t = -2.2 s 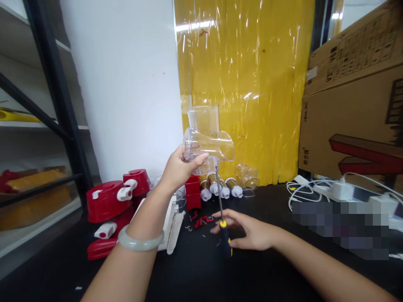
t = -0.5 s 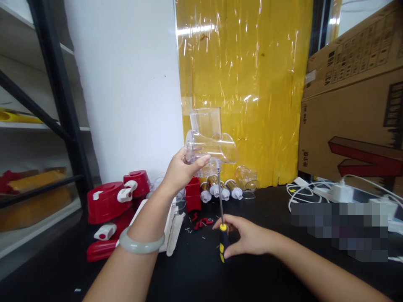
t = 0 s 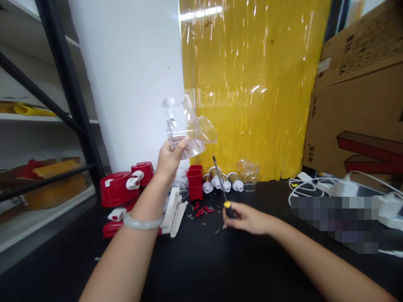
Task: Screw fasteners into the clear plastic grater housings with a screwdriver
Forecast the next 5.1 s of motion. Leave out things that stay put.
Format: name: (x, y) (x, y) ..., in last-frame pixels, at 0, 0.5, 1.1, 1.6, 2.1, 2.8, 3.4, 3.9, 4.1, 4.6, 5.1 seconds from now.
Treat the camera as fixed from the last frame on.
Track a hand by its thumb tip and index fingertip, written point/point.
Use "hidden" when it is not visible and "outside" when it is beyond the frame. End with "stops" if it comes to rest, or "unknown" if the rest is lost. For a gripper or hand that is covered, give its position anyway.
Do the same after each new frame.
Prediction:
clear plastic grater housing: (188, 129) (186, 173) (191, 174) (184, 177) (180, 160) (187, 142) (188, 135) (190, 135) (195, 136) (202, 139) (203, 139)
black and yellow screwdriver: (224, 195) (254, 172) (244, 179) (248, 173) (232, 176) (221, 186) (222, 190) (221, 192) (221, 195) (220, 201) (221, 202)
left hand: (192, 140)/(185, 139) (188, 178)/(171, 175) (201, 183)/(195, 179) (188, 180)/(178, 179) (189, 167)/(179, 165) (182, 140)/(190, 143) (189, 140)/(187, 142) (189, 142)/(187, 144) (195, 146)/(190, 144) (204, 152)/(194, 144) (205, 154)/(196, 146)
right hand: (223, 224)/(225, 220) (236, 189)/(239, 202) (229, 198)/(223, 197) (229, 195)/(223, 188) (229, 193)/(231, 204) (225, 203)/(229, 209) (226, 205)/(228, 212) (224, 207)/(224, 213) (221, 209)/(220, 217) (218, 225)/(215, 218) unknown

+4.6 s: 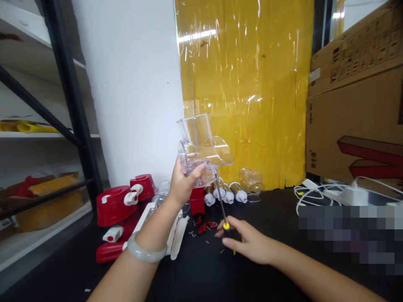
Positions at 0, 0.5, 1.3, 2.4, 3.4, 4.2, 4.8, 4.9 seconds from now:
left hand: (204, 164)/(194, 156) (205, 166)/(196, 157) (206, 165)/(197, 156) (209, 167)/(203, 158) (206, 169)/(200, 157) stops

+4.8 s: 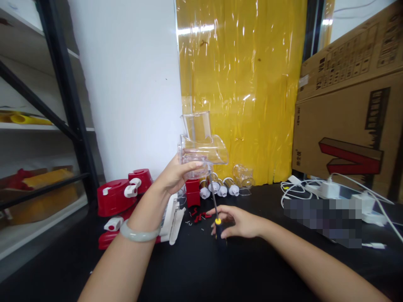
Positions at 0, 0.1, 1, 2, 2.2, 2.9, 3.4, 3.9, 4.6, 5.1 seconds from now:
clear plastic grater housing: (201, 146) (202, 146) (201, 146) (182, 168) (200, 183) (199, 184) (203, 192) (199, 176) (202, 186) (201, 188)
black and yellow screwdriver: (217, 211) (217, 211) (217, 210) (234, 181) (243, 182) (236, 183) (238, 183) (247, 172) (234, 186) (236, 186)
left hand: (205, 164)/(198, 153) (204, 164)/(198, 153) (204, 164)/(200, 152) (194, 183)/(176, 173) (207, 194)/(192, 186) (206, 196)/(197, 189) (214, 211)/(205, 187) (208, 195)/(190, 175) (215, 194)/(204, 184) (215, 196)/(204, 185)
right hand: (219, 246)/(207, 216) (217, 248)/(208, 218) (218, 248)/(206, 216) (230, 193)/(230, 200) (232, 189)/(233, 200) (224, 198)/(218, 187) (226, 196)/(221, 186) (234, 188)/(229, 180) (217, 204)/(218, 189) (218, 204)/(219, 189)

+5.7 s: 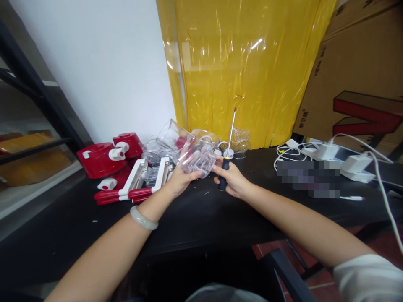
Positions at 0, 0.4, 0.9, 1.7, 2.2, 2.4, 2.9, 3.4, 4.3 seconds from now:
clear plastic grater housing: (191, 149) (189, 150) (191, 152) (192, 147) (190, 150) (190, 151) (189, 152) (188, 142) (177, 93)
black and yellow screwdriver: (229, 149) (228, 148) (227, 148) (229, 147) (228, 148) (227, 147) (228, 146) (228, 142) (211, 164)
left hand: (203, 172)/(195, 141) (203, 177)/(198, 148) (206, 182)/(203, 156) (202, 166)/(200, 149) (201, 168)/(196, 156) (201, 171)/(196, 157) (200, 174)/(196, 158) (193, 159)/(192, 149) (184, 108)/(182, 105)
right hand: (210, 167)/(207, 156) (210, 168)/(206, 155) (210, 165)/(208, 155) (208, 164)/(209, 148) (208, 165)/(208, 151) (209, 165)/(208, 152) (208, 167)/(209, 152) (216, 156)/(212, 152) (208, 168)/(210, 177)

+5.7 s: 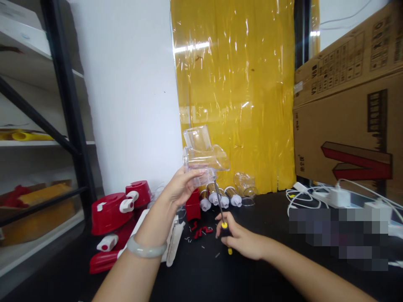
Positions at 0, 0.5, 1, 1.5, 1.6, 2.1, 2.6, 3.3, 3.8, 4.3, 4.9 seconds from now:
right hand: (221, 241)/(217, 225) (220, 257)/(215, 228) (224, 256)/(214, 226) (226, 256)/(215, 227) (226, 259)/(215, 227) (225, 260)/(215, 228) (227, 259)/(215, 225) (228, 255)/(214, 227) (227, 254)/(214, 224) (222, 261)/(214, 231) (229, 260)/(214, 228)

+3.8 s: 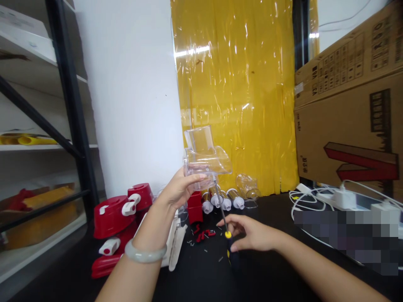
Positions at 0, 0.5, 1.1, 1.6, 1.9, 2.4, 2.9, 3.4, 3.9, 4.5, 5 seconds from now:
right hand: (231, 257)/(217, 227) (226, 265)/(217, 234) (233, 264)/(217, 231) (232, 256)/(216, 238) (233, 262)/(216, 238) (231, 259)/(216, 237) (229, 261)/(216, 236) (229, 261)/(217, 235) (230, 266)/(217, 234) (228, 262)/(214, 235) (228, 270)/(214, 235)

